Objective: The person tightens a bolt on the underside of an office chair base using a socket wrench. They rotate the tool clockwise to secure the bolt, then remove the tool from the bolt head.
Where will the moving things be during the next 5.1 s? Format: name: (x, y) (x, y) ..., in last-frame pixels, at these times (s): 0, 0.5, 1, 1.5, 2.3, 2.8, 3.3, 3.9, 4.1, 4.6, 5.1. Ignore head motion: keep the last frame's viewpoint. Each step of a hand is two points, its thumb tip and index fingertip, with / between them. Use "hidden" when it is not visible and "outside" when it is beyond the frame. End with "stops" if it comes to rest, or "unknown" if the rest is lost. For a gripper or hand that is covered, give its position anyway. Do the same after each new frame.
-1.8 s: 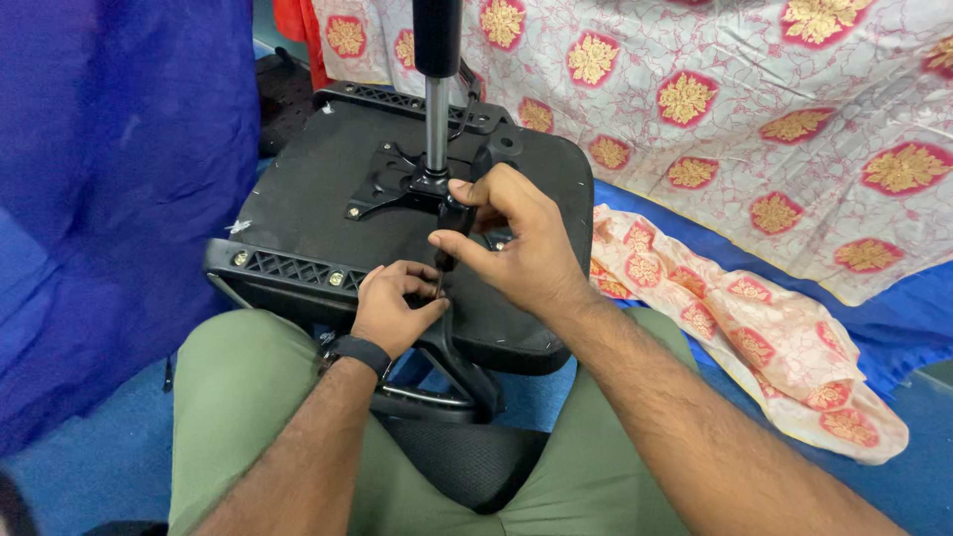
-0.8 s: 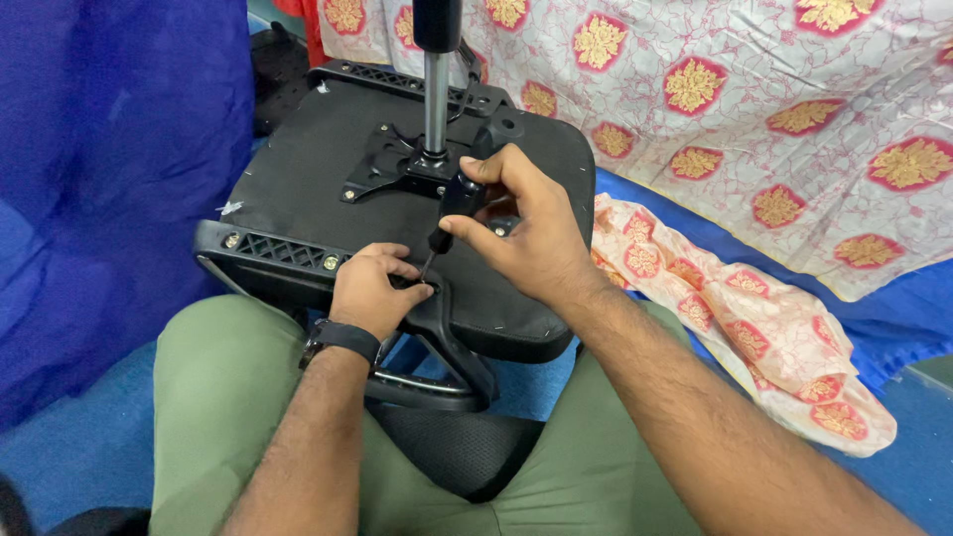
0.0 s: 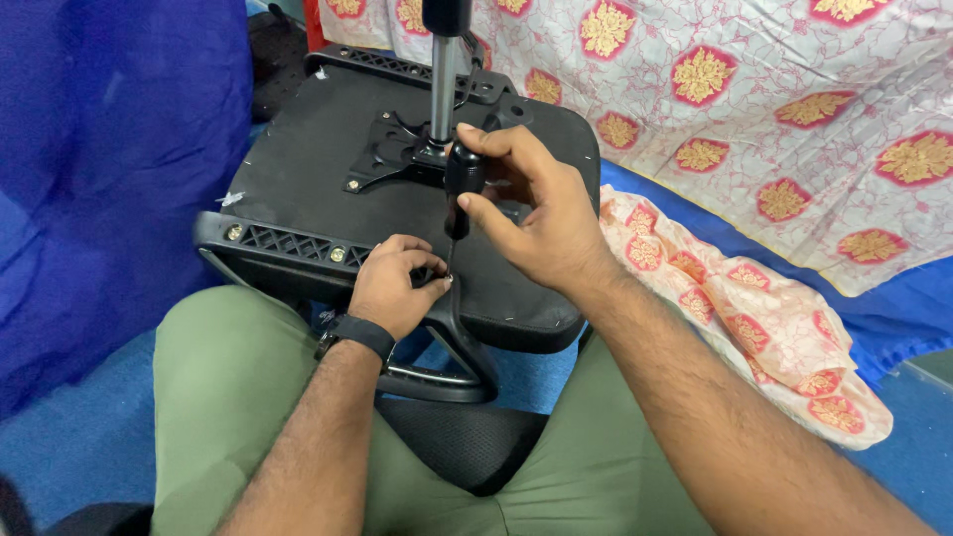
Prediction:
right hand: (463, 201)/(467, 142) (470, 215)/(485, 154) (458, 222)/(491, 176) (462, 214)/(484, 173) (460, 211)/(473, 169) (459, 212)/(474, 165) (453, 222)/(484, 182) (461, 217)/(474, 162) (466, 213)/(482, 157) (452, 219)/(474, 165) (456, 211)/(478, 164)

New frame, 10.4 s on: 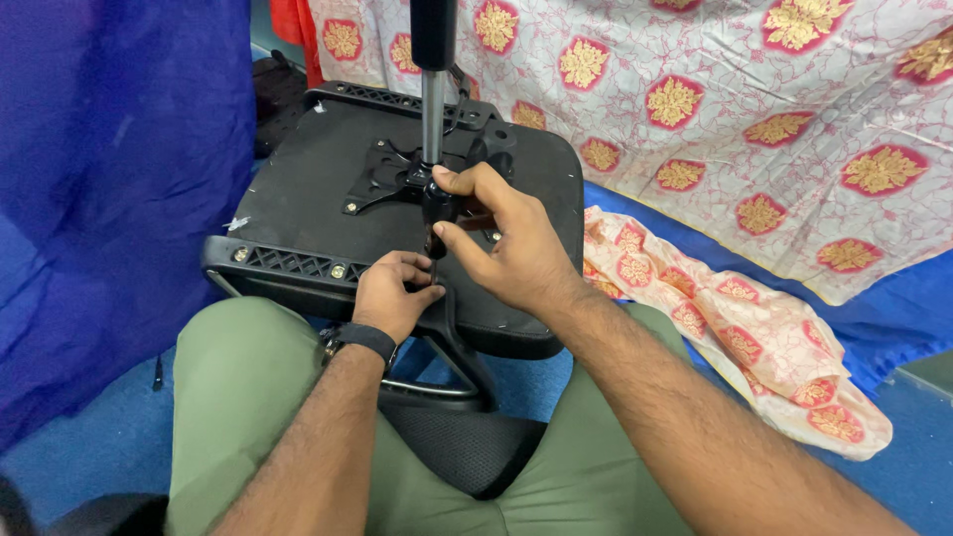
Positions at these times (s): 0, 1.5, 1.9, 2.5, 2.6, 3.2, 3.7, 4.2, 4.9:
black-handled screwdriver: (436, 223) (437, 222) (448, 221) (476, 207) (473, 208) (476, 209) (457, 222) stops
right hand: (439, 226)/(442, 181) (430, 227)/(440, 187) (439, 230)/(451, 181) (479, 216)/(498, 157) (476, 216)/(493, 158) (478, 219)/(493, 155) (452, 233)/(461, 171) (448, 222)/(455, 177) (441, 223)/(463, 188)

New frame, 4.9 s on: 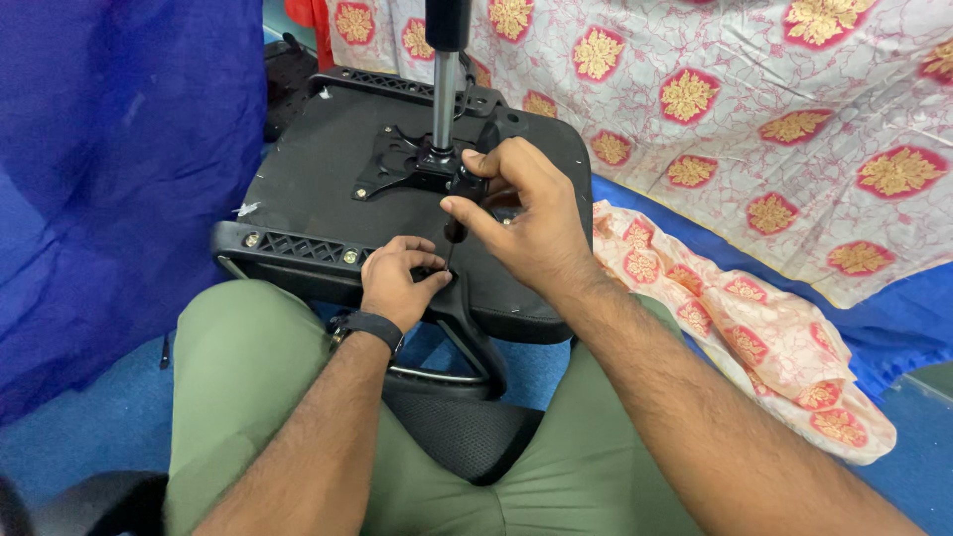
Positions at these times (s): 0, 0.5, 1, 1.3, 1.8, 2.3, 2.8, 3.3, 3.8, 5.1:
black-handled screwdriver: (460, 204) (459, 202) (457, 203) (461, 206) (465, 201) (460, 201) (452, 206) (457, 202) (475, 197) (489, 199)
small metal bolt: (447, 271) (446, 268) hidden hidden hidden hidden hidden hidden hidden (466, 270)
left hand: (448, 277)/(441, 265) (445, 276)/(440, 263) (458, 278)/(449, 267) (456, 276)/(450, 265) (454, 276)/(448, 267) (454, 276)/(444, 266) (454, 274)/(441, 263) (466, 275)/(455, 267) (463, 272)/(455, 266) (469, 278)/(458, 270)
right hand: (450, 205)/(473, 170) (443, 204)/(469, 164) (452, 215)/(457, 160) (443, 212)/(468, 168) (455, 201)/(475, 160) (455, 202)/(471, 159) (450, 212)/(456, 159) (446, 213)/(451, 156) (465, 200)/(488, 158) (484, 205)/(506, 148)

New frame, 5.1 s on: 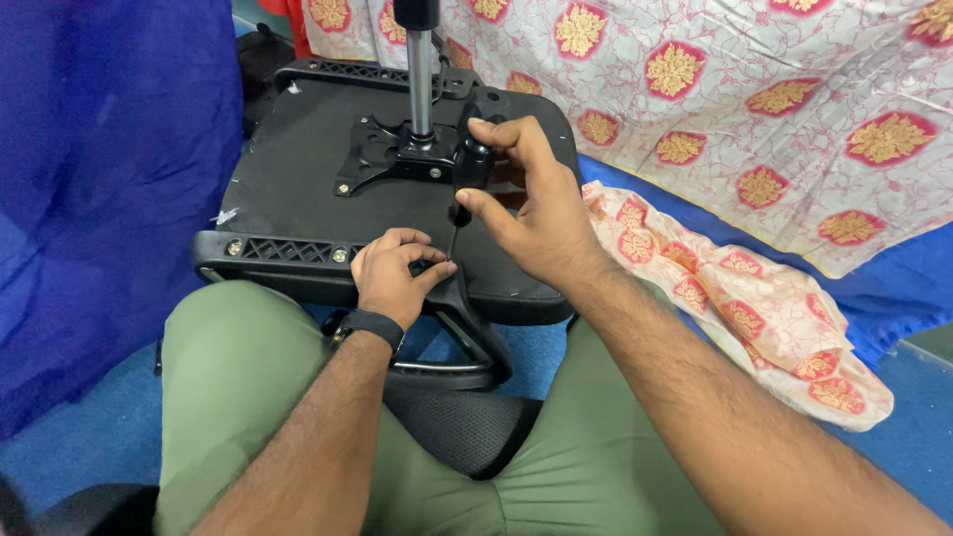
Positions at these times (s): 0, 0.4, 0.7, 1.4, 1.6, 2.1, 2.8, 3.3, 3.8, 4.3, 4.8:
black-handled screwdriver: (466, 188) (460, 194) (461, 186) (461, 187) (464, 188) (470, 187) (465, 189) (451, 189) (443, 192) (447, 190) (455, 190)
right hand: (461, 194)/(480, 134) (448, 209)/(470, 150) (452, 194)/(470, 143) (453, 198)/(471, 141) (459, 198)/(475, 146) (465, 194)/(490, 144) (456, 191)/(490, 146) (441, 197)/(464, 145) (431, 198)/(455, 153) (431, 198)/(457, 153) (436, 195)/(472, 156)

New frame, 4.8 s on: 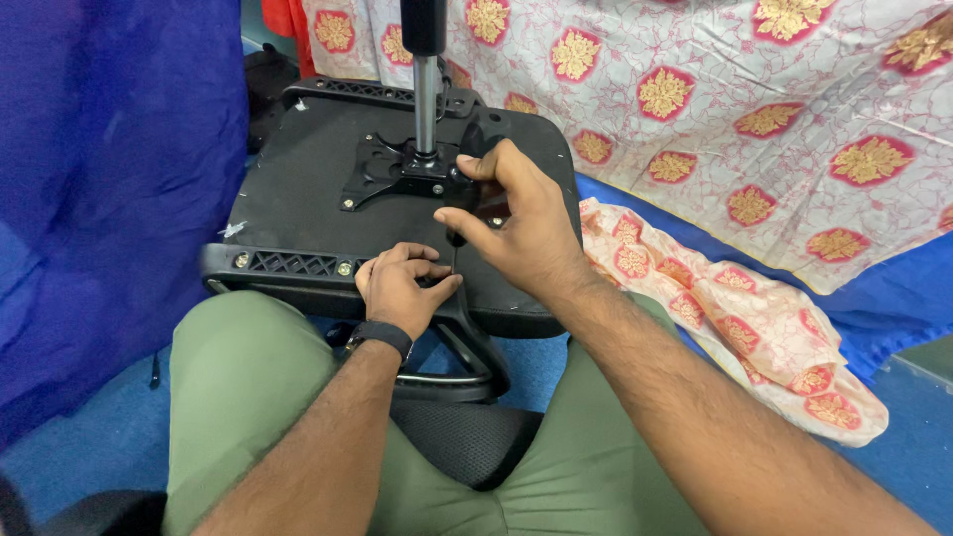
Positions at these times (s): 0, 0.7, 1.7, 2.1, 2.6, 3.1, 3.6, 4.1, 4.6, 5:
black-handled screwdriver: (460, 210) (452, 207) (442, 213) stops
right hand: (442, 215)/(476, 177) (445, 212)/(463, 165) (431, 225)/(454, 183) stops

